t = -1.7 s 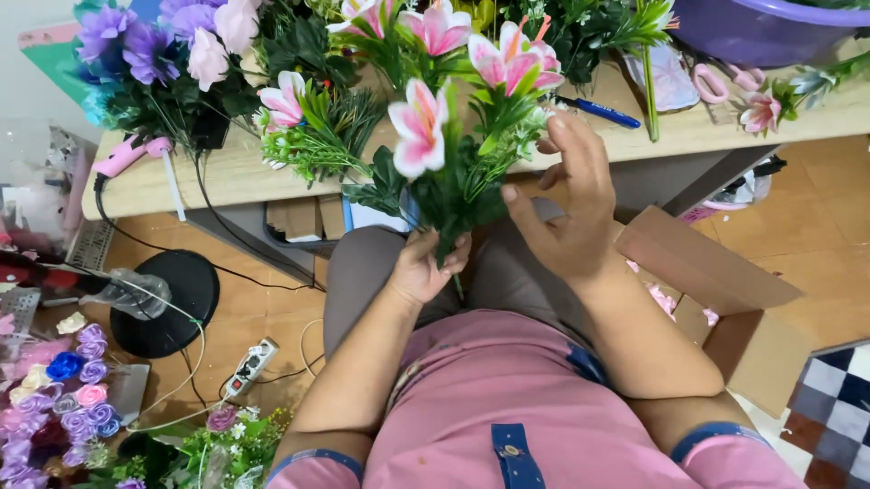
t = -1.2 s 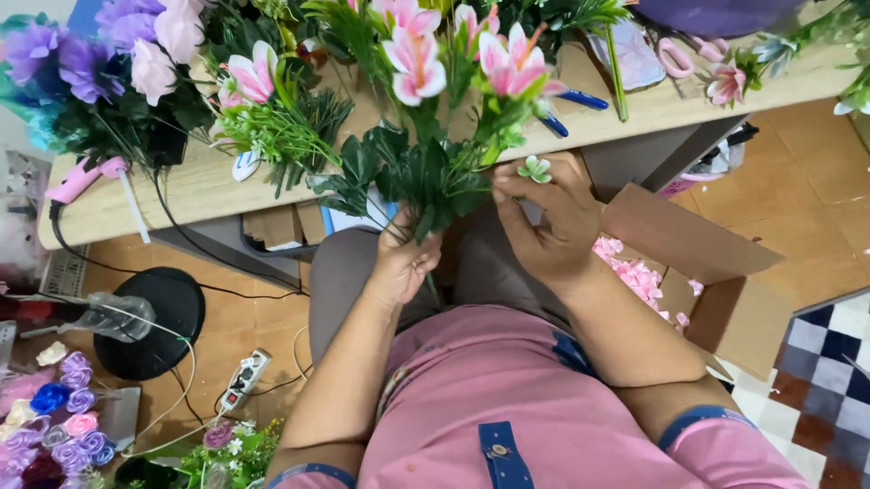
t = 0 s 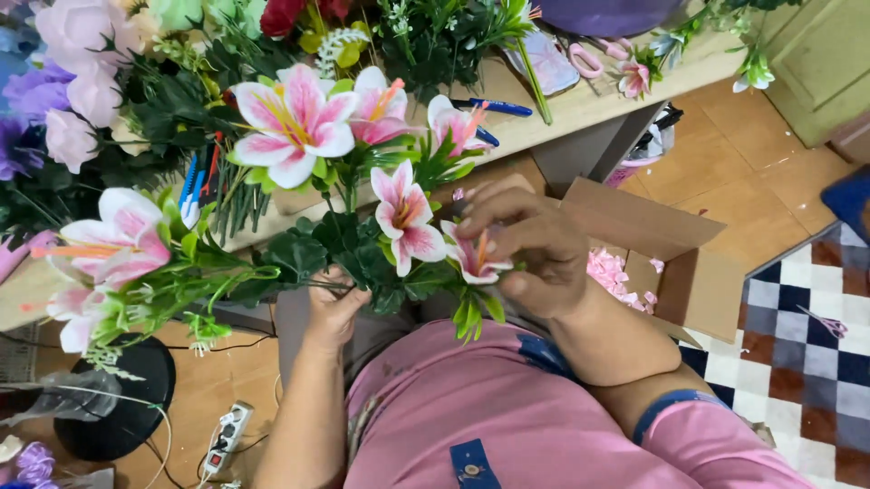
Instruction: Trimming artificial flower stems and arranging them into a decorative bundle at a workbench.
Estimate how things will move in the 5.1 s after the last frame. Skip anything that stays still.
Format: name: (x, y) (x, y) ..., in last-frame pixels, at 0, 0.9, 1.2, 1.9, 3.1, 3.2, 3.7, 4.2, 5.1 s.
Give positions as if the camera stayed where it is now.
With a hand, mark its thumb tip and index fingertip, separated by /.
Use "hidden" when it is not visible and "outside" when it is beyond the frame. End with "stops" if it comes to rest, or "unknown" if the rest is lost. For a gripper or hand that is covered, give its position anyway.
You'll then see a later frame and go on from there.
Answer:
pink and white artificial lily bouquet: (347, 217) (310, 201) (312, 214) (319, 254) (342, 343) (348, 332) (356, 272) (384, 292) (368, 307)
left hand: (369, 290)/(351, 276) (367, 280)/(355, 264) (364, 284)/(354, 280) (363, 289)/(350, 299) (301, 399)/(235, 416) (305, 391)/(241, 397) (324, 369)/(282, 340) (349, 342)/(309, 295) (362, 337)/(356, 315)
right hand: (518, 288)/(485, 263) (510, 346)/(452, 203) (568, 264)/(526, 225) (446, 323)/(451, 267) (479, 285)/(483, 272) (455, 315)/(456, 294) (438, 386)/(389, 285) (576, 242)/(578, 141) (459, 275)/(421, 236)

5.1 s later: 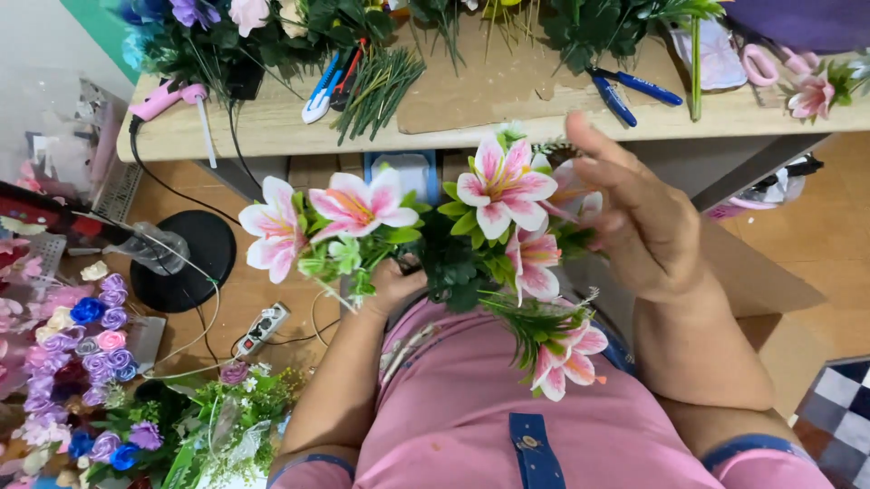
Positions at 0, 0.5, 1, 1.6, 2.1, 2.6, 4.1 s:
pink and white artificial lily bouquet: (449, 244) (442, 241) (432, 233) (419, 223) (431, 220) (431, 220) (447, 211)
left hand: (435, 270)/(434, 248) (433, 270)/(437, 255) (425, 269)/(417, 268) (428, 257)/(432, 247) (407, 286)/(409, 278) (397, 298)/(398, 291) (441, 254)/(419, 265)
right hand: (608, 212)/(588, 159) (521, 258)/(530, 157) (648, 187)/(681, 131) (543, 180)/(597, 96) (519, 194)/(542, 127) (537, 181)/(540, 129) (562, 194)/(550, 124)

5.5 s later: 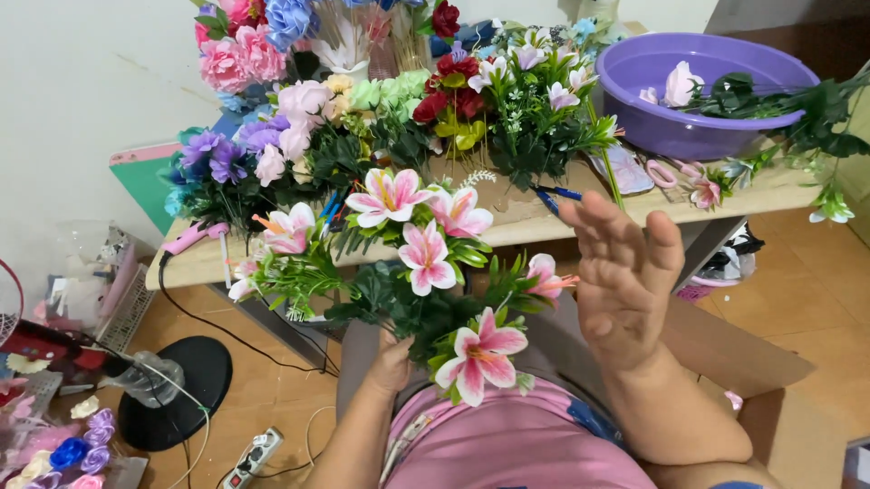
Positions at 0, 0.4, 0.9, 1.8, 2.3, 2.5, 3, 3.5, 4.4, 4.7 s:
pink and white artificial lily bouquet: (408, 285) (414, 286) (417, 285) (412, 266) (360, 268) (320, 273) (421, 271) (433, 263) stops
left hand: (425, 330)/(424, 301) (429, 340)/(430, 323) (433, 335)/(433, 309) (429, 326)/(430, 323) (393, 317)/(394, 315) (370, 312)/(375, 318) (406, 367)/(390, 338) (420, 318)/(389, 330) (427, 323)/(404, 294) (433, 326)/(415, 290)
right hand: (597, 322)/(650, 209) (568, 301)/(621, 226) (539, 292)/(593, 219) (493, 361)/(501, 299) (454, 358)/(442, 286) (472, 332)/(466, 266) (469, 330)/(496, 254) (517, 324)/(517, 245) (563, 337)/(591, 297) (522, 346)/(534, 299)

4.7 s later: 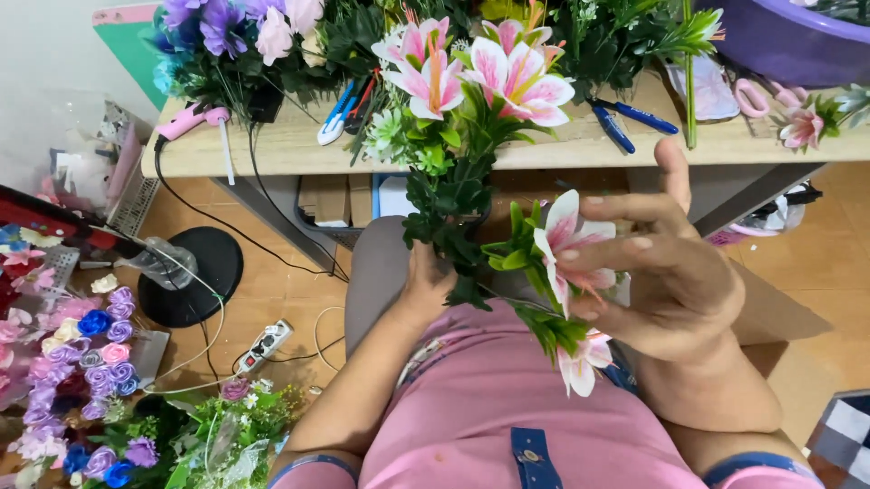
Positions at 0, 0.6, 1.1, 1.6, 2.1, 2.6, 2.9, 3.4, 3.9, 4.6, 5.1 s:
pink and white artificial lily bouquet: (469, 190) (476, 186) (468, 161) (490, 122) (502, 98) (512, 109) (514, 112) (518, 111) (487, 112) (500, 126) (491, 122)
left hand: (456, 253)/(440, 212) (456, 257)/(442, 210) (460, 254)/(434, 197) (463, 227)/(459, 221) (492, 214)/(496, 201) (494, 228)/(491, 192) (501, 234)/(502, 202) (502, 237)/(507, 211) (485, 233)/(476, 206) (493, 248)/(486, 224) (486, 243)/(474, 218)
right hand: (580, 306)/(615, 256) (634, 350)/(595, 229) (579, 231)/(585, 179) (759, 139)/(725, 108) (503, 220)/(513, 196) (561, 166)/(553, 158) (602, 144)/(584, 141) (593, 137)/(593, 135) (558, 177)/(585, 157) (587, 139)/(617, 114) (573, 170)/(613, 141)

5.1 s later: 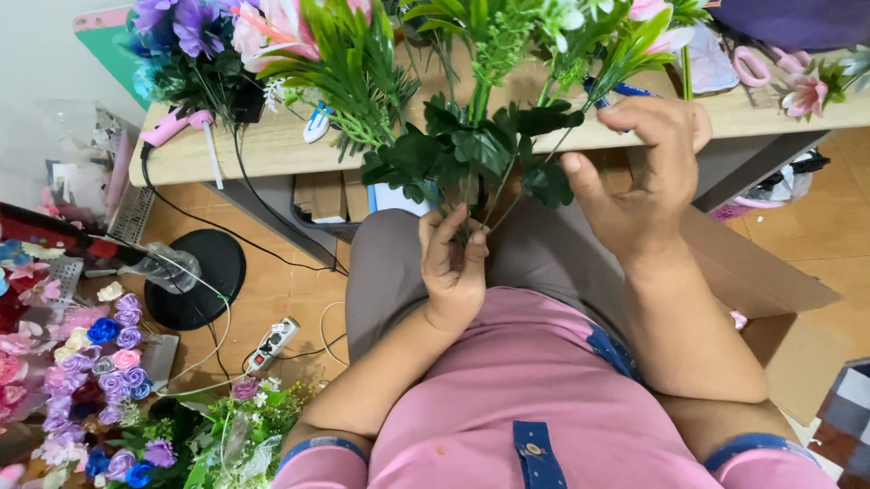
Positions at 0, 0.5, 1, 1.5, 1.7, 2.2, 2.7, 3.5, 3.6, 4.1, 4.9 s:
pink and white artificial lily bouquet: (476, 109) (470, 115) (469, 116) (465, 118) (464, 118) (462, 122) (451, 122) (468, 114) (476, 113) (496, 105) (510, 106)
left hand: (478, 235)/(464, 211) (471, 233)/(455, 207) (474, 235)/(461, 209) (480, 236)/(464, 210) (482, 238)/(466, 212) (487, 239)/(469, 215) (476, 235)/(457, 212) (486, 239)/(442, 208) (482, 232)/(422, 203) (502, 210)/(497, 194) (515, 209)/(510, 204)
right hand: (561, 157)/(602, 123) (521, 191)/(539, 161) (523, 188)/(547, 149) (535, 178)/(562, 167) (540, 172)/(569, 173) (551, 160)/(583, 165) (542, 201)/(602, 172) (503, 205)/(513, 185) (503, 205)/(518, 187) (513, 202)/(529, 180) (527, 192)/(533, 193)

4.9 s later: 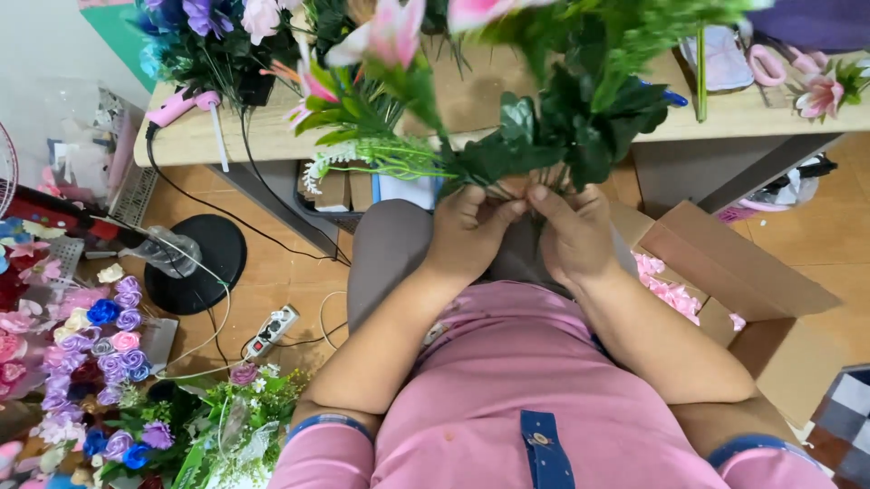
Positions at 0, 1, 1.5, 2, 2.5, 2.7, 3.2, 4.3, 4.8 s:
pink and white artificial lily bouquet: (523, 95) (522, 91) (532, 85) (513, 76) (522, 80) (529, 77) (500, 86) (494, 94) (536, 108)
left hand: (524, 200)/(520, 195) (500, 195)/(497, 188) (503, 195)/(494, 171) (501, 197)/(479, 180) (513, 207)/(484, 169) (526, 217)/(493, 159) (502, 195)/(485, 180) (507, 205)/(510, 185) (506, 212)/(502, 186)
right hand: (537, 184)/(543, 185) (550, 174)/(552, 171) (511, 198)/(521, 183) (532, 181)/(547, 166) (528, 185)/(538, 147) (537, 187)/(545, 148) (542, 181)/(546, 161) (522, 188)/(566, 129) (535, 189)/(533, 205)

